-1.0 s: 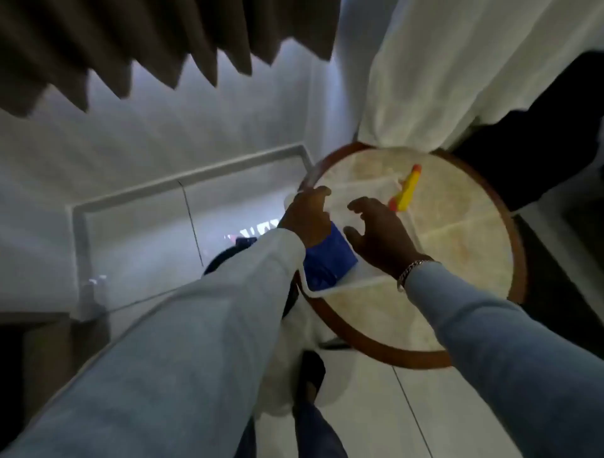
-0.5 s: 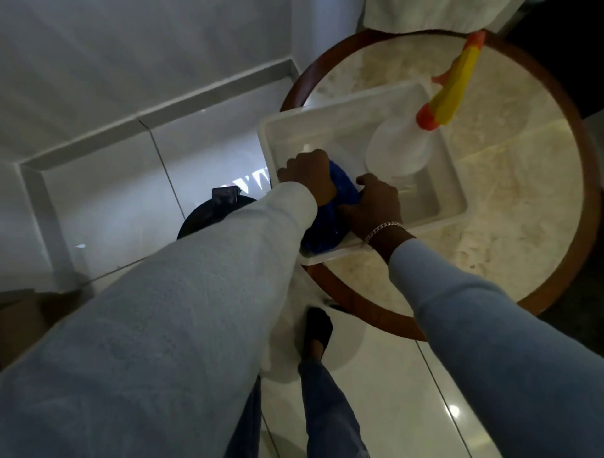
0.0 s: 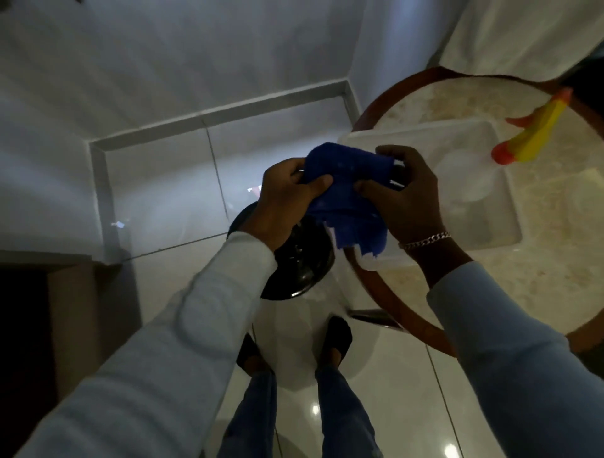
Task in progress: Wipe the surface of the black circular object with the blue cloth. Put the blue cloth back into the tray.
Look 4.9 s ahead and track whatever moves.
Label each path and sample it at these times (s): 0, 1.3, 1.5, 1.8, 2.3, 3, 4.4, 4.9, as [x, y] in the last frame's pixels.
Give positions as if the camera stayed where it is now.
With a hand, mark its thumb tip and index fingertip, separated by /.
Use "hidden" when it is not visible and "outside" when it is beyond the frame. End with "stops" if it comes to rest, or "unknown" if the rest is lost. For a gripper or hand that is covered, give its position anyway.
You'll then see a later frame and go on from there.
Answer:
blue cloth: [347, 194] [280, 228] [272, 228] [279, 229] [274, 229] [274, 247] [302, 246] [284, 254]
left hand: [329, 178]/[321, 166] [263, 276]/[241, 224] [264, 276]/[244, 223] [264, 278]/[245, 223] [263, 277]/[245, 223] [263, 279]/[247, 226] [265, 276]/[242, 226] [256, 240]/[256, 249]
right hand: [361, 184]/[377, 154] [272, 240]/[279, 218] [258, 236]/[264, 214] [270, 239]/[273, 221] [264, 237]/[265, 218] [259, 260]/[258, 239] [304, 258]/[302, 241] [280, 266]/[288, 247]

